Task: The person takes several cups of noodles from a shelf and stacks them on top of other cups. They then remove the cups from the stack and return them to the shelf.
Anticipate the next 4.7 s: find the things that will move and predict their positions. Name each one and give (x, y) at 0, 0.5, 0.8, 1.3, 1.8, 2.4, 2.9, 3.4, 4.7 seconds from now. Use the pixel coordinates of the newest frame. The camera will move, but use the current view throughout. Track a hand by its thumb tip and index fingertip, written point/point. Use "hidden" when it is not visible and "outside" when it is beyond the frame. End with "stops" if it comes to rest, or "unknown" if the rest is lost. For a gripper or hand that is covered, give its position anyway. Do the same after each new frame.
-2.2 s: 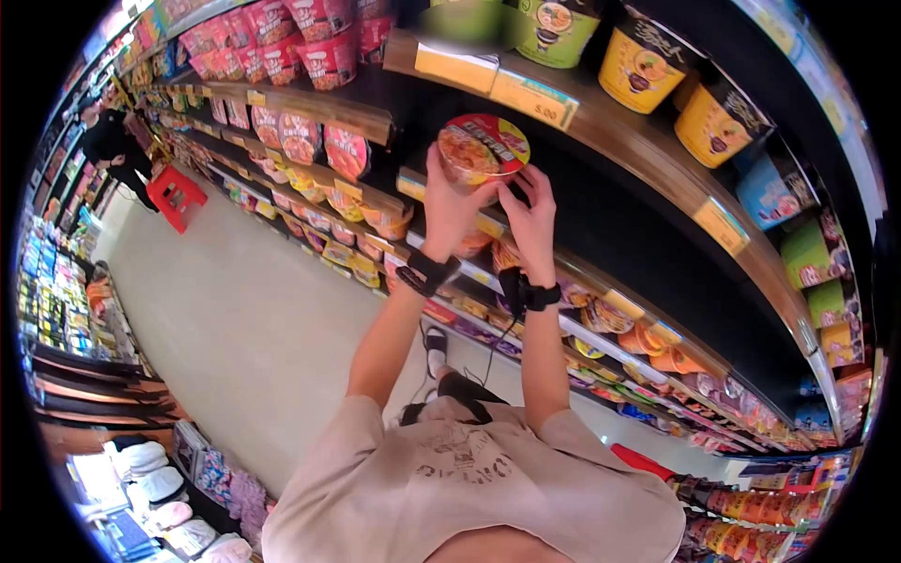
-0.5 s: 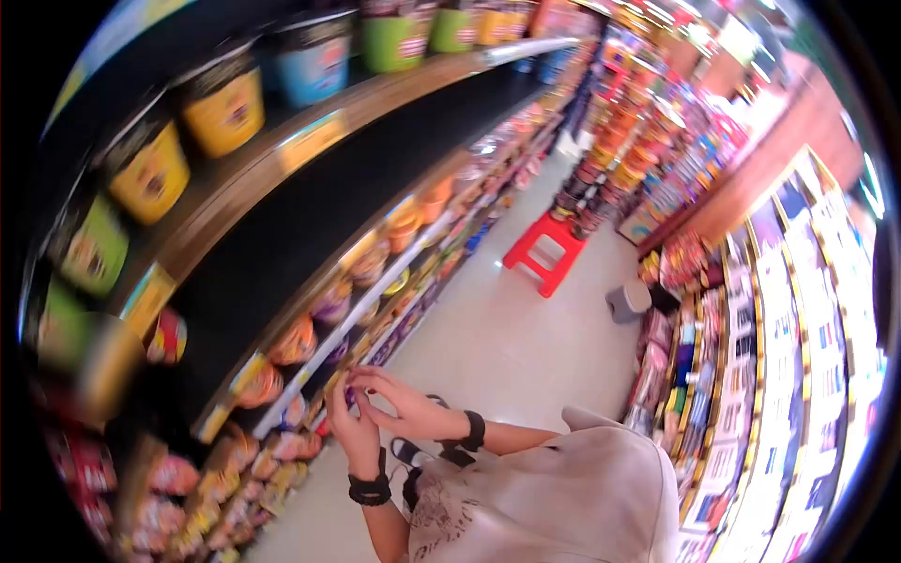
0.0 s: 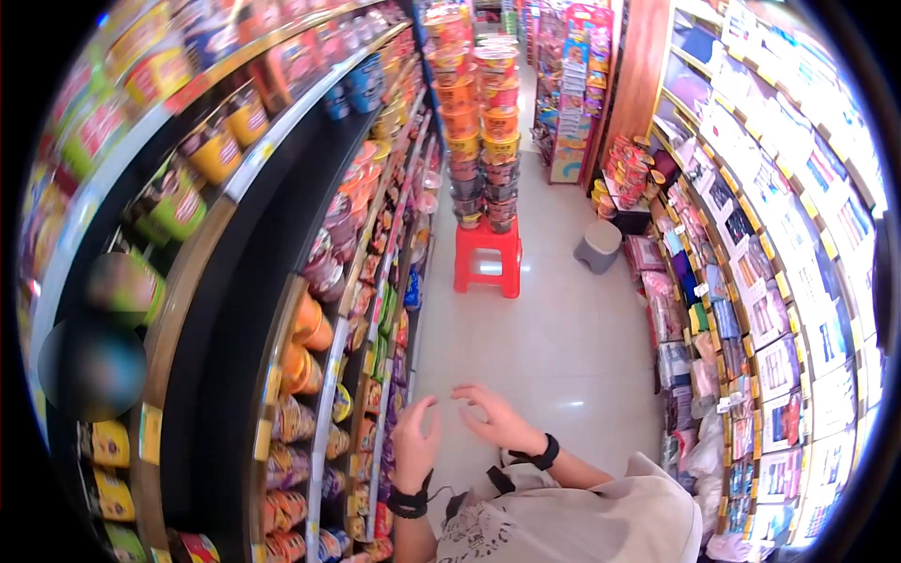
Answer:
red instant noodle cup: (448, 21) (448, 21) (448, 21) (448, 21) (448, 21) (448, 21) (449, 25) hidden (491, 263)
left hand: (436, 414)/(431, 400) (447, 283)/(447, 270) (383, 128)/(383, 116) (392, 39)/(387, 15) (420, 26)/(413, 10) (435, 34)/(439, 15) (440, 30)/(444, 10) (450, 9)/outside (518, 293)/(460, 262)
right hand: (462, 413)/(454, 395) (534, 278)/(529, 263) (547, 116)/(542, 107) (531, 5)/outside (489, 13)/outside (477, 14)/(472, 5) (464, 19)/(458, 13) (480, 3)/outside (534, 290)/(522, 242)

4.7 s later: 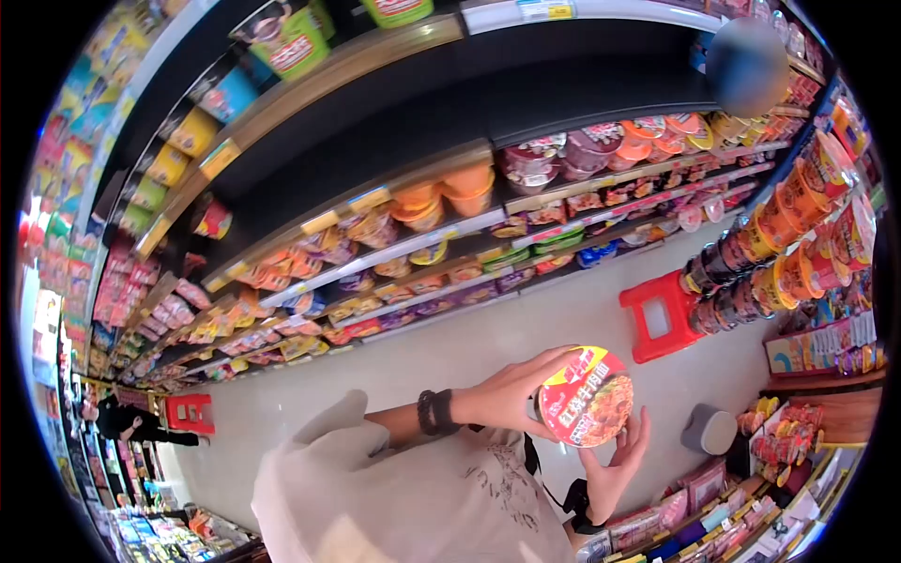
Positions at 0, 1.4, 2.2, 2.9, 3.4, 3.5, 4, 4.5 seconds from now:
red instant noodle cup: (586, 397) (219, 308) hidden hidden (233, 205) stops
left hand: (557, 439)/(581, 350) (214, 338)/(190, 320) (245, 223)/(242, 221) (217, 225)/(217, 212) (250, 283)/(255, 271) (268, 295)/(274, 282) (394, 415)/(407, 410) (451, 480)/(471, 477)
right hand: (577, 447)/(644, 408) (230, 325)/(225, 277) (238, 216)/(242, 212) (227, 224)/(228, 212) (252, 288)/(256, 278) (269, 309)/(274, 298) (360, 508)/(359, 499) (456, 544)/(462, 538)

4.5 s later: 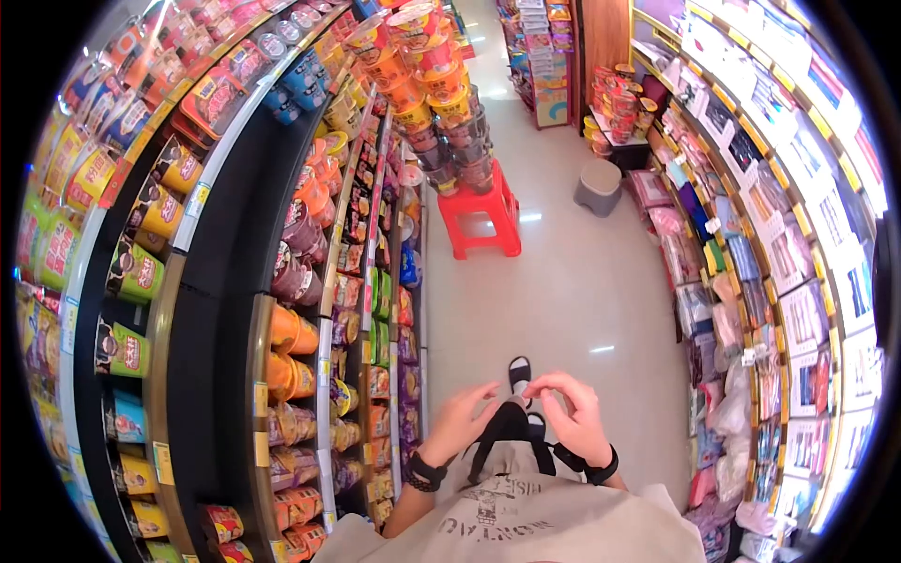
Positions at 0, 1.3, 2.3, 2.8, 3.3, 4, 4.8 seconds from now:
red instant noodle cup: (415, 25) (415, 25) (415, 25) (419, 18) (480, 24) (488, 121) (433, 467)
left hand: (495, 404)/(495, 384) (523, 107)/(514, 90) (419, 42)/(395, 36) (419, 41)/(392, 38) (476, 46)/(435, 39) (530, 137)/(467, 145) (494, 447)/(461, 499)
right hand: (545, 396)/(532, 387) (561, 97)/(556, 92) (444, 30)/(444, 13) (438, 27)/(443, 4) (511, 33)/(493, 16) (537, 136)/(487, 123) (458, 418)/(411, 441)

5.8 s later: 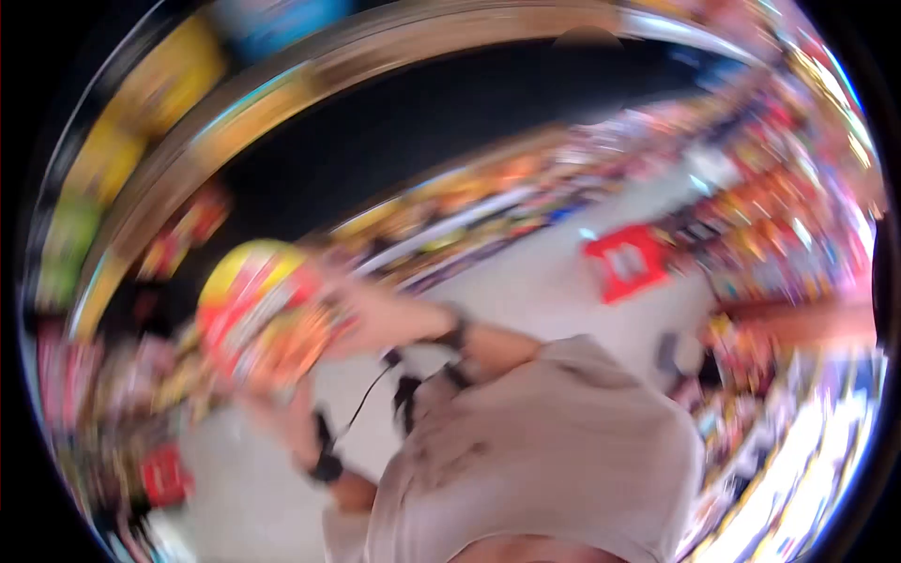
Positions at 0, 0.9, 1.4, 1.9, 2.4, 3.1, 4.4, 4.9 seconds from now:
red instant noodle cup: (265, 315) (160, 292) (158, 304) stops
left hand: (298, 365)/(224, 358) (172, 321)/(136, 316) (198, 355)/(175, 351) (410, 369)/(419, 342) (621, 387)/(636, 371) (684, 260)/(692, 247) (779, 168)/(771, 133) (771, 175)/(777, 148)
right hand: (323, 372)/(282, 274) (172, 322)/(157, 268) (202, 332)/(190, 276) (458, 383)/(458, 359) (627, 395)/(632, 373) (707, 297)/(707, 285) (783, 186)/(798, 193) (782, 184)/(802, 188)

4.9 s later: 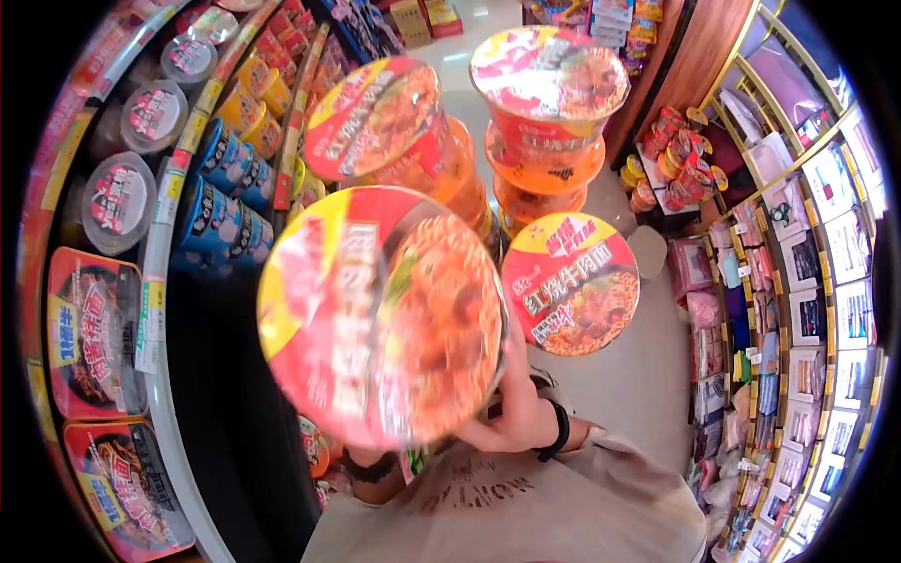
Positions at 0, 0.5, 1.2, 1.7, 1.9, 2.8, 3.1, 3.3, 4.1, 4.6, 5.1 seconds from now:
red instant noodle cup: (383, 315) (368, 469) outside outside outside outside stops
left hand: (414, 369)/(331, 329) (409, 509)/(318, 491) outside outside outside outside outside outside outside outside (586, 516)/(575, 508)
right hand: (441, 406)/(480, 316) (461, 476)/(442, 418) outside outside outside outside outside outside outside outside (623, 504)/(625, 486)

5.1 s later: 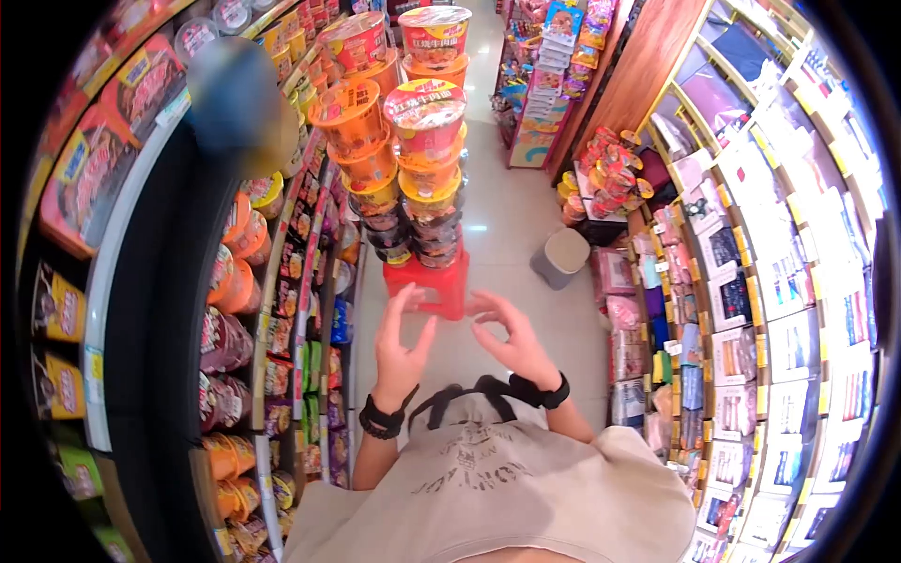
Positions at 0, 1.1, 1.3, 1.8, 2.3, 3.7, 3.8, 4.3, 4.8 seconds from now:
red instant noodle cup: (425, 117) (417, 125) (429, 123) (379, 298) (394, 546) hidden hidden hidden hidden
left hand: (429, 321)/(412, 284) (436, 171)/(397, 154) (459, 165)/(408, 151) (431, 337)/(357, 347) (448, 522)/outside unknown
right hand: (475, 330)/(472, 292) (470, 136)/(463, 102) (480, 138)/(474, 101) (430, 275)/(408, 233) (410, 512)/(367, 521) unknown

